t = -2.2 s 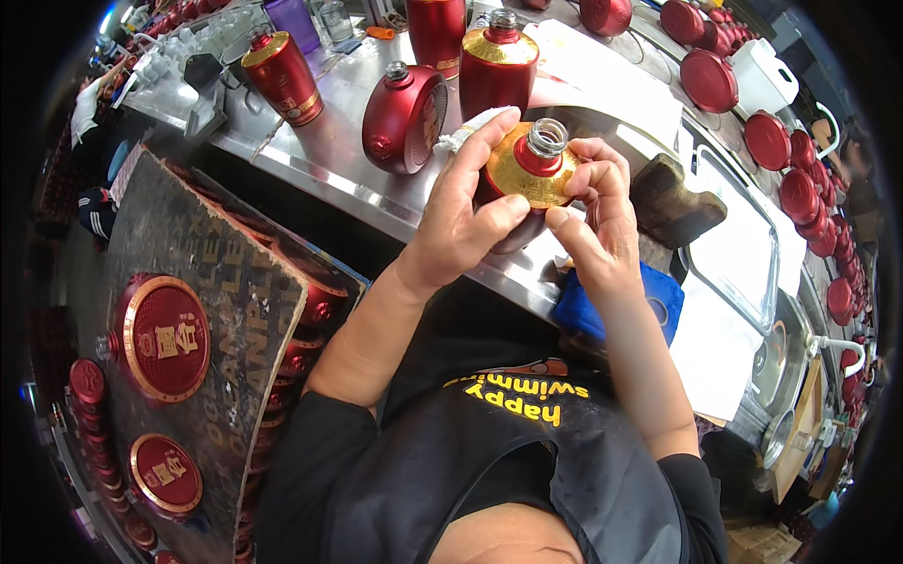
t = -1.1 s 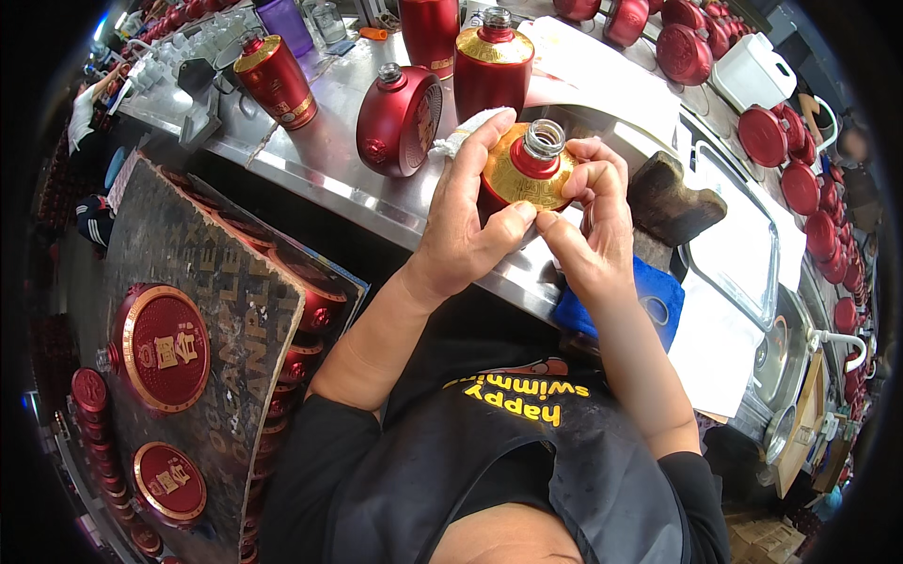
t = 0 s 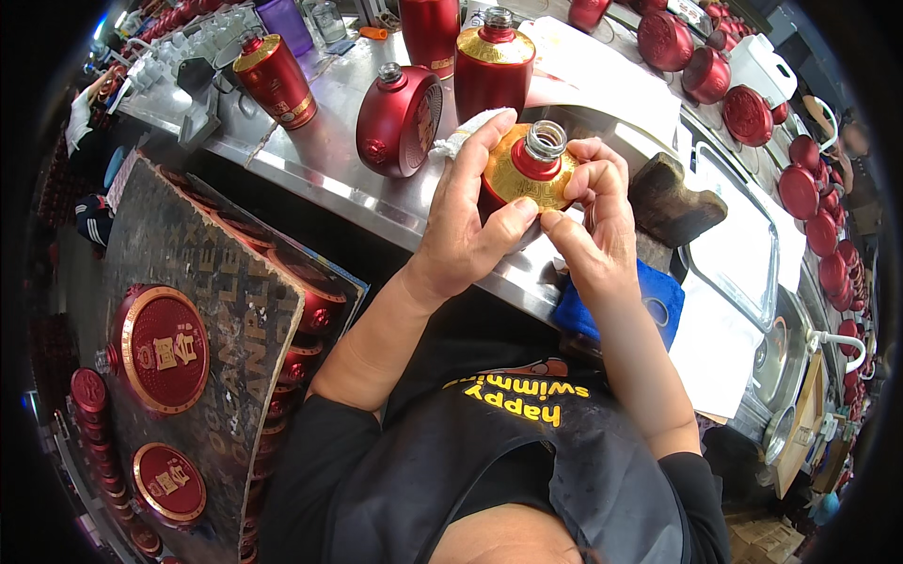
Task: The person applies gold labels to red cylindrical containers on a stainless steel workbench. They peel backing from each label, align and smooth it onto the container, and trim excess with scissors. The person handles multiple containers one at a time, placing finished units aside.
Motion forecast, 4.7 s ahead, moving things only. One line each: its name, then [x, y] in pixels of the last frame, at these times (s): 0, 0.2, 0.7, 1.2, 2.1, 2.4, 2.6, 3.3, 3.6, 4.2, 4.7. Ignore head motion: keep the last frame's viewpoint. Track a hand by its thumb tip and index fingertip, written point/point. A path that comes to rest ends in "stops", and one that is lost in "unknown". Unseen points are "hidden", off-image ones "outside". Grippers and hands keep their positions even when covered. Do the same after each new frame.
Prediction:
right hand: [542, 216]/[565, 192] [541, 215]/[563, 192] [545, 212]/[565, 191] [551, 211]/[565, 192] [538, 204]/[565, 191] [538, 207]/[562, 189] [539, 206]/[563, 188] [547, 210]/[558, 192] [558, 207]/[560, 183] [539, 203]/[560, 180] [550, 197]/[555, 179]

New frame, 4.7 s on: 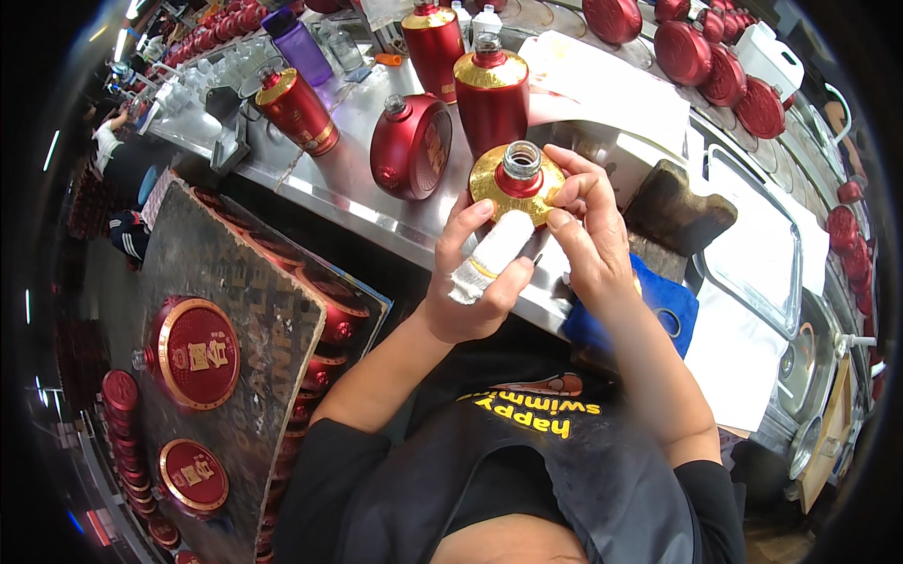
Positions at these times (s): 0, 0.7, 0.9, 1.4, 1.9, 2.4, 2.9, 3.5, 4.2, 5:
red bottle with gold shoulder: [516, 195] [515, 203] [514, 208] [515, 240] [521, 268] [479, 254] [476, 254] [471, 274] [462, 275] [449, 268]
left hand: [519, 261]/[530, 263] [496, 263]/[495, 260] [525, 269]/[440, 169] [533, 278]/[477, 203] [540, 305]/[474, 237] [423, 218]/[463, 182] [396, 227]/[468, 187] [387, 258]/[494, 198] [399, 269]/[455, 217] [405, 236]/[436, 212]
right hand: [547, 213]/[552, 195] [552, 211]/[557, 188] [556, 231]/[565, 174] [565, 288]/[557, 204] [572, 314]/[557, 225] [565, 322]/[549, 249] [535, 342]/[545, 277] [526, 348]/[534, 310] [511, 344]/[523, 296] [499, 349]/[508, 273]

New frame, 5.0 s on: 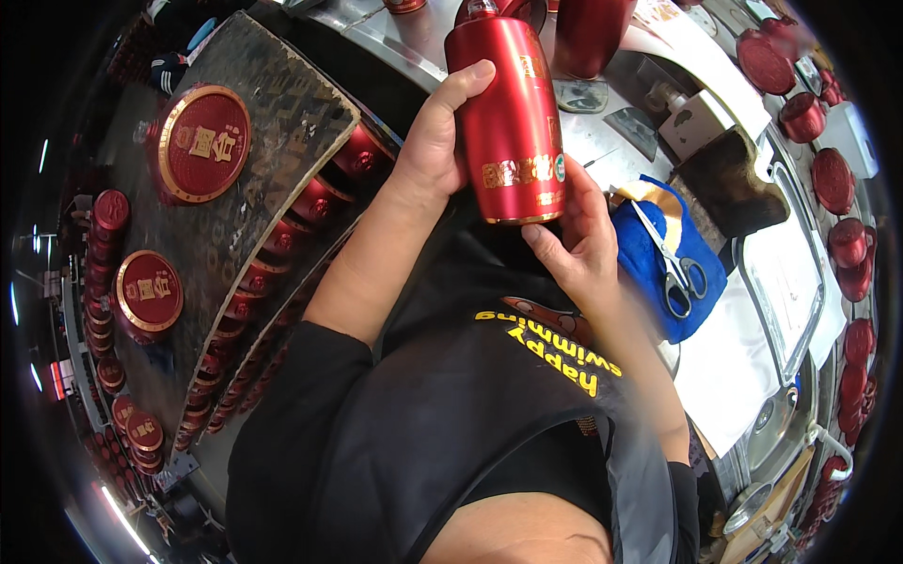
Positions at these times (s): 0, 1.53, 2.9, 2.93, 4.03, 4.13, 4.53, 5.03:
red bottle with gold shoulder: [506, 120] [527, 112] [519, 111] [514, 110] outside outside outside outside
red bottle with gold shoulder: [405, 6] [405, 6] [405, 6] [405, 6] [405, 6] [405, 6] [405, 6] outside
left hand: [478, 62]/[512, 66] [477, 82]/[520, 78] [539, 176]/[470, 72] [537, 174]/[468, 70] [537, 177]/[481, 119] [537, 198]/[505, 145] [525, 196]/[514, 138] [517, 181]/[509, 132]
right hand: [524, 228]/[560, 156] [591, 174]/[545, 145] [581, 92]/[567, 31] [573, 99]/[560, 39] outside outside outside outside

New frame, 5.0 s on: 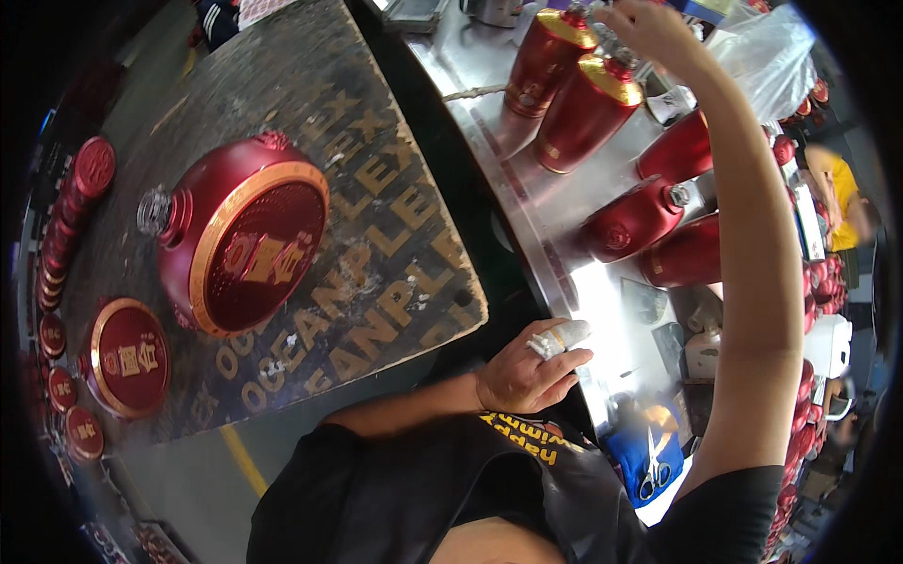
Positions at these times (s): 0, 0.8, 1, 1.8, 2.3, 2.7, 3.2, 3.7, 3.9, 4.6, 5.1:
red bottle with gold shoulder: [546, 62] outside [657, 5] [536, 34] [515, 52] [505, 49] stops
red bottle with gold shoulder: [684, 254] [684, 254] [684, 254] [684, 254] [684, 254] [684, 254] [723, 278] [716, 389] [689, 387] [668, 403] [648, 391]
left hand: [570, 378]/[591, 348] [576, 363]/[592, 333] [589, 354]/[600, 302] [556, 367]/[573, 347] [562, 358]/[572, 338] [595, 381]/[607, 368] [656, 373]/[677, 312] [686, 406]/[745, 349] [665, 416]/[718, 370] [696, 423]/[707, 342] [671, 390]/[677, 334]
right hand: [594, 19]/[617, 28] outside unknown

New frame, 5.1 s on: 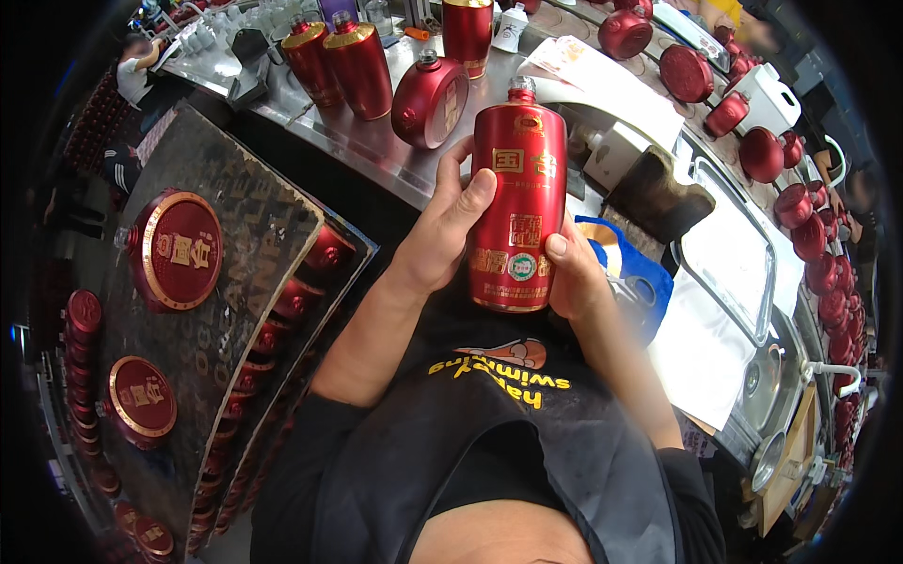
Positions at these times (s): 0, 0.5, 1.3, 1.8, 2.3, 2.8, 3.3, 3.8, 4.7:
red bottle with gold shoulder: [516, 202] [508, 203] [478, 237] [462, 247] [464, 246] [451, 246] [458, 243] [449, 243] [475, 242]
left hand: [483, 165]/[495, 139] [492, 160]/[506, 152] [463, 196]/[489, 191] [441, 202]/[459, 195] [414, 215]/[454, 201] [426, 204]/[439, 199] [417, 217]/[444, 202] [451, 217]/[430, 192] [432, 219]/[476, 213]
right hand: [553, 240]/[516, 181] [539, 227]/[507, 192] [534, 243]/[495, 216] [522, 242]/[472, 243] [528, 241]/[459, 247] [507, 248]/[457, 254] [513, 249]/[457, 253] [500, 253]/[458, 255] [529, 243]/[459, 253]

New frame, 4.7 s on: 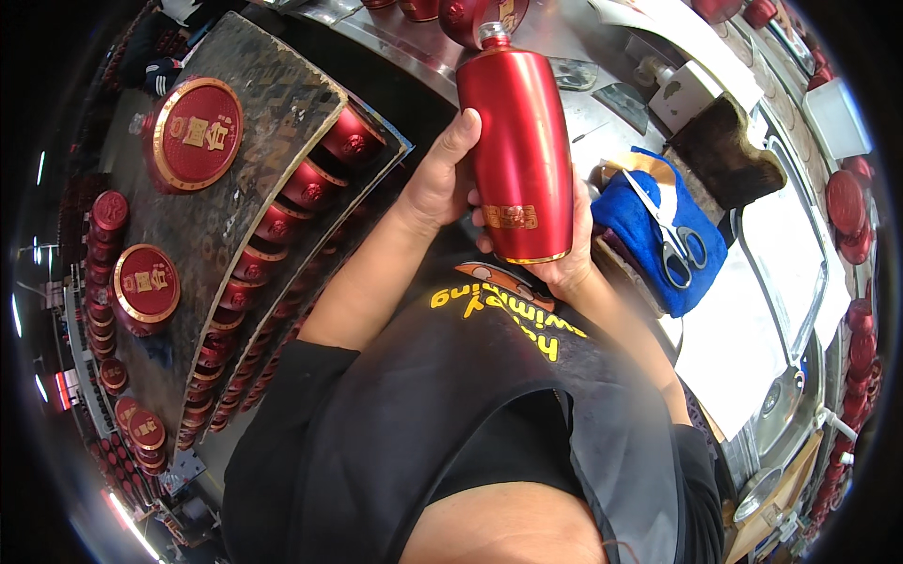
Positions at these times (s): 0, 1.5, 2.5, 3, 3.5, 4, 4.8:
red bottle with gold shoulder: [516, 152] [622, 142] [578, 111] [631, 129] [706, 191] [697, 193] [718, 200]
black-handled scissors: [673, 241] hidden [676, 225] [703, 232] [703, 232] [703, 232] hidden
curved gold label: [648, 166] hidden [649, 166] [727, 158] [781, 274] [747, 238] [773, 258]
left hand: [463, 106]/[519, 115] [622, 78]/[652, 89] [538, 43]/[586, 61] [623, 66]/[652, 87] [747, 172]/[723, 141] [642, 289]/[678, 146] [665, 281]/[700, 165]
right hand: [576, 161]/[495, 158] [678, 247]/[685, 215] [659, 183]/[670, 171] [738, 187]/[740, 189] [771, 306]/[778, 292] [682, 283]/[729, 237] [730, 296]/[746, 269]

